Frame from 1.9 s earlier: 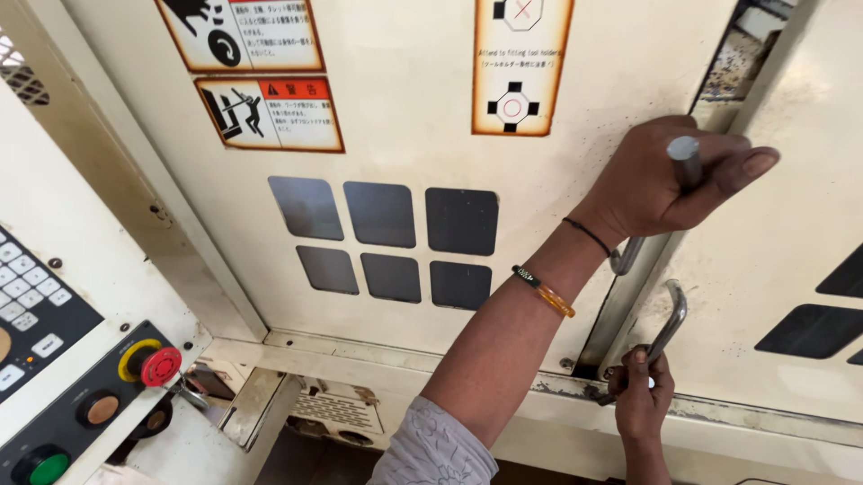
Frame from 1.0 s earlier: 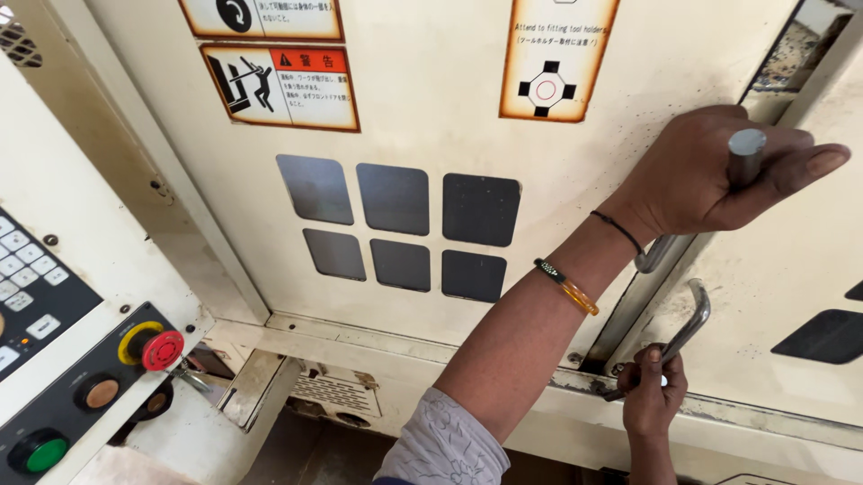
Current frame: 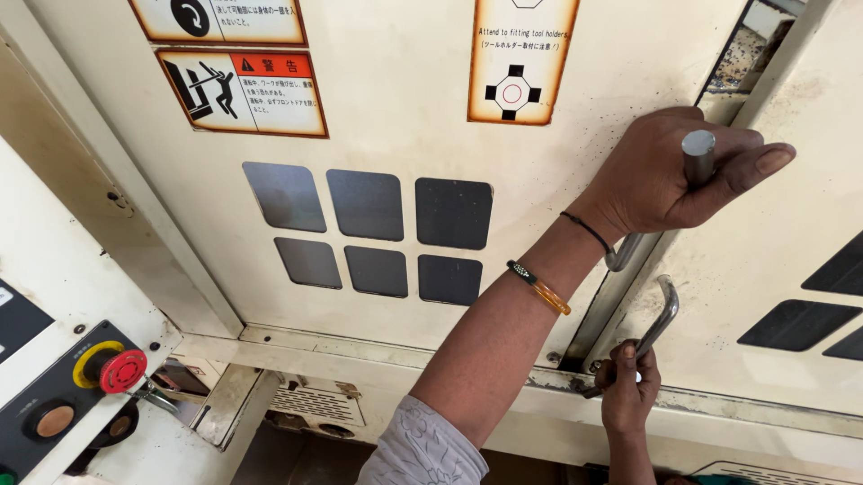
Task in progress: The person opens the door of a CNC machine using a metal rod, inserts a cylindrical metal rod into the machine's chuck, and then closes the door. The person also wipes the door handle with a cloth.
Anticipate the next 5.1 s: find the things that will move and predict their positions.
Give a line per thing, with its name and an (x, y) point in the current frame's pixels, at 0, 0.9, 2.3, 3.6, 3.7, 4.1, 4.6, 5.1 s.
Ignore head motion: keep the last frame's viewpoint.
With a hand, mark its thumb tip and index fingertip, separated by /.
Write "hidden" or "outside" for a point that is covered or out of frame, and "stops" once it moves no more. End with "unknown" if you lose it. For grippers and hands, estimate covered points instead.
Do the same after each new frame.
cream sliding machine door with six windows and warning labels: (364, 156) (365, 155) (390, 159) (389, 158) (388, 158) (372, 157) (411, 160) (408, 160)
cream sliding machine door with six windows and latch: (773, 256) (777, 255) outside outside outside stops
plain gray steel rod: (699, 160) (700, 158) (695, 162) (692, 157) (696, 158) (677, 153) (711, 160) (706, 161)
slim gray steel rod: (614, 385) (613, 386) (637, 374) (613, 378) (607, 382) (597, 383) (615, 371) (615, 367)
left hand: (776, 163)/(775, 161) (783, 164)/(775, 161) (786, 167)/(727, 188) (785, 154)/(739, 177) (795, 152)/(741, 181) (775, 146)/(703, 182) (814, 153)/(744, 186) (807, 153)/(742, 183)
right hand: (630, 347)/(620, 354) (629, 348)/(619, 354) (643, 341)/(623, 360) (632, 336)/(612, 354) (629, 338)/(610, 358) (613, 338)/(598, 351) (612, 332)/(611, 356) (602, 333)/(612, 355)

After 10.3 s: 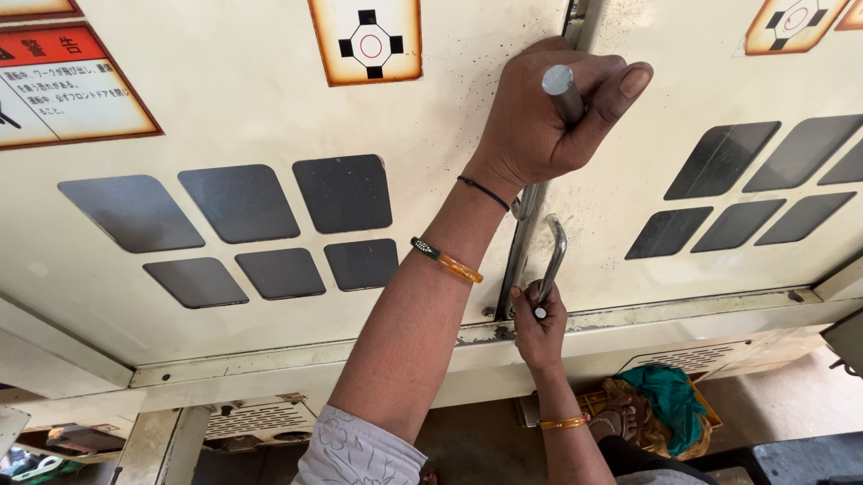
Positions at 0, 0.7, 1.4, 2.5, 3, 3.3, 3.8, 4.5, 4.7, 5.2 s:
cream sliding machine door with six windows and warning labels: (249, 148) (251, 146) (257, 147) (256, 148) (208, 153) (47, 165) outside outside outside outside
cream sliding machine door with six windows and latch: (735, 121) (737, 119) (738, 120) (735, 122) (737, 123) (728, 120) (636, 204) hidden hidden hidden
plain gray steel rod: (565, 97) (568, 94) (570, 96) (568, 95) (532, 103) (372, 111) outside outside outside outside
slim gray steel rod: (538, 313) (540, 311) (542, 313) (541, 312) (547, 308) (553, 307) (554, 326) (344, 309) (293, 231) (226, 184)
steel rod with shiny machined end: hidden hidden hidden hidden hidden hidden hidden (124, 114) (124, 114) (147, 119)
left hand: (652, 78)/(604, 117) (652, 74)/(610, 109) (653, 77)/(614, 109) (657, 73)/(612, 110) (604, 89)/(571, 119) (432, 91)/(426, 112) outside/(60, 135) outside outside outside
right hand: (516, 290)/(531, 303) (517, 289)/(534, 302) (519, 290)/(536, 302) (518, 289)/(534, 302) (525, 282)/(541, 303) (538, 275)/(551, 292) (560, 277)/(569, 282) (404, 232)/(386, 248) (331, 194)/(309, 201) (208, 128)/(248, 149)

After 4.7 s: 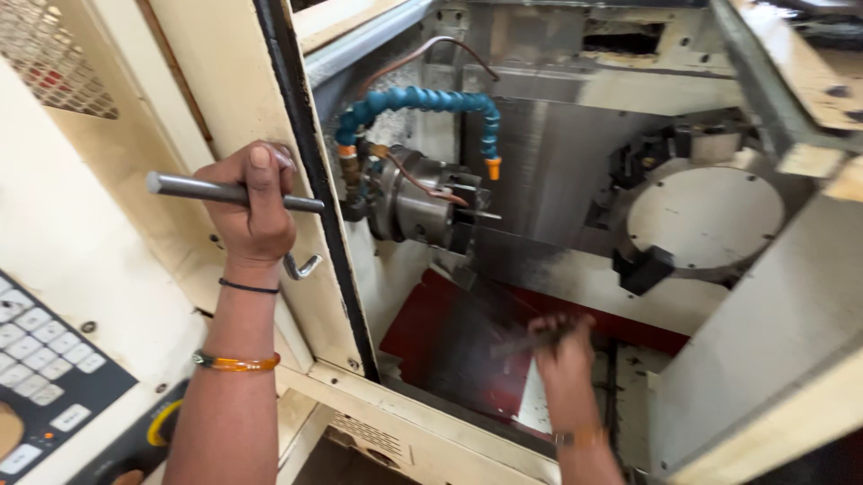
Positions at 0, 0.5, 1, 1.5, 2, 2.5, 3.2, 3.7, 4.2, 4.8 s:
cream sliding machine door with six windows and warning labels: (243, 155) (234, 126) (225, 133) (216, 139) (213, 142) (216, 144) (223, 145) (227, 147) (199, 154) (298, 412)
plain gray steel rod: (236, 194) (221, 180) (210, 186) (199, 192) (197, 193) (197, 193) (196, 196) (196, 199) (184, 205) hidden
slim gray steel rod: (537, 339) (480, 257) (495, 247) (512, 236) (504, 243) (485, 246) (472, 267) (475, 269) (482, 281) outside
steel rod with shiny machined end: (480, 214) (469, 201) (478, 209) (475, 214) (468, 217) (458, 214) (458, 214) (458, 215) (458, 222) hidden
left hand: (261, 149)/(284, 180) (239, 138)/(267, 162) (227, 142)/(257, 166) (217, 145)/(248, 174) (214, 147)/(245, 178) (212, 149)/(244, 180) (214, 153)/(248, 187) (212, 156)/(250, 188) (196, 157)/(235, 192) unknown
right hand: (594, 315)/(568, 315) (492, 203)/(510, 226) (503, 207)/(505, 214) (529, 214)/(531, 214) (514, 223)/(528, 218) (493, 219)/(515, 221) (477, 239)/(493, 221) (480, 240)/(496, 222) (478, 246)/(487, 229) outside

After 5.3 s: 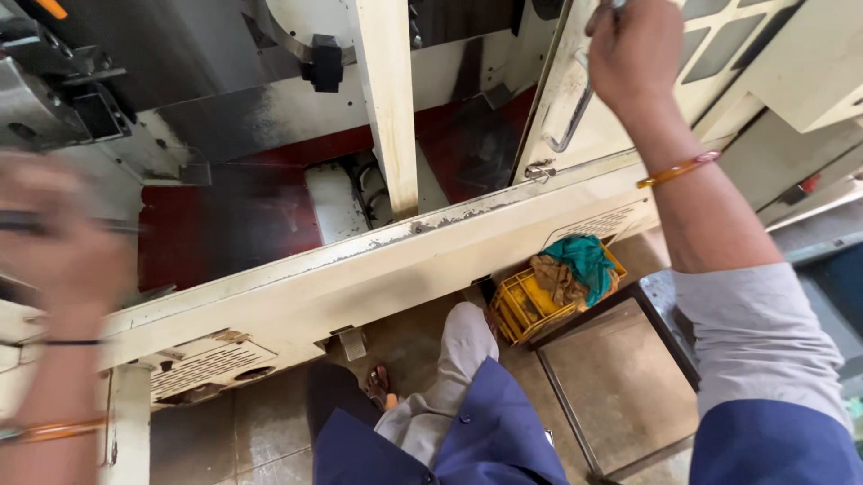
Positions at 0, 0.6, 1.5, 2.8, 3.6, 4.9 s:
cream sliding machine door with six windows and latch: (661, 47) outside outside outside outside outside
plain gray steel rod: hidden (507, 78) outside outside hidden outside
slim gray steel rod: (616, 5) (602, 45) (723, 21) (742, 20) (738, 20) (755, 26)
steel shaft with stepped machined end: hidden outside outside outside hidden (755, 34)
right hand: (611, 10)/(602, 16) (586, 10)/(587, 13) outside/(690, 21) outside/(718, 9) (682, 7)/outside outside/(730, 7)

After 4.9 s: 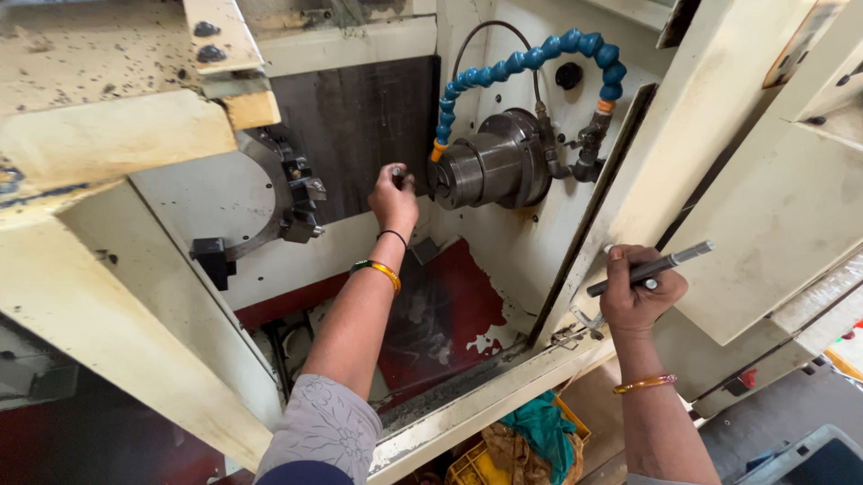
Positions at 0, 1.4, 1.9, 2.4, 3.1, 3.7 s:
cream sliding machine door with six windows and latch: (681, 168) (673, 175) (666, 187) (658, 189) (655, 183) (620, 199)
plain gray steel rod: (401, 179) (426, 186) stops
slim gray steel rod: (647, 283) (658, 283) (658, 287) (648, 292) (629, 301) (622, 306)
steel shaft with stepped machined end: (651, 268) (664, 269) (666, 273) (658, 277) (636, 287) (630, 297)
left hand: (411, 170)/(403, 162) (415, 190)/(410, 178) (430, 218)/(417, 179) (433, 221)/(417, 184) (433, 220)/(416, 181) (341, 240)/(334, 234)
right hand: (619, 248)/(616, 259) (630, 249)/(627, 259) (629, 252)/(630, 268) (620, 255)/(622, 274) (602, 265)/(601, 278) (596, 274)/(602, 295)

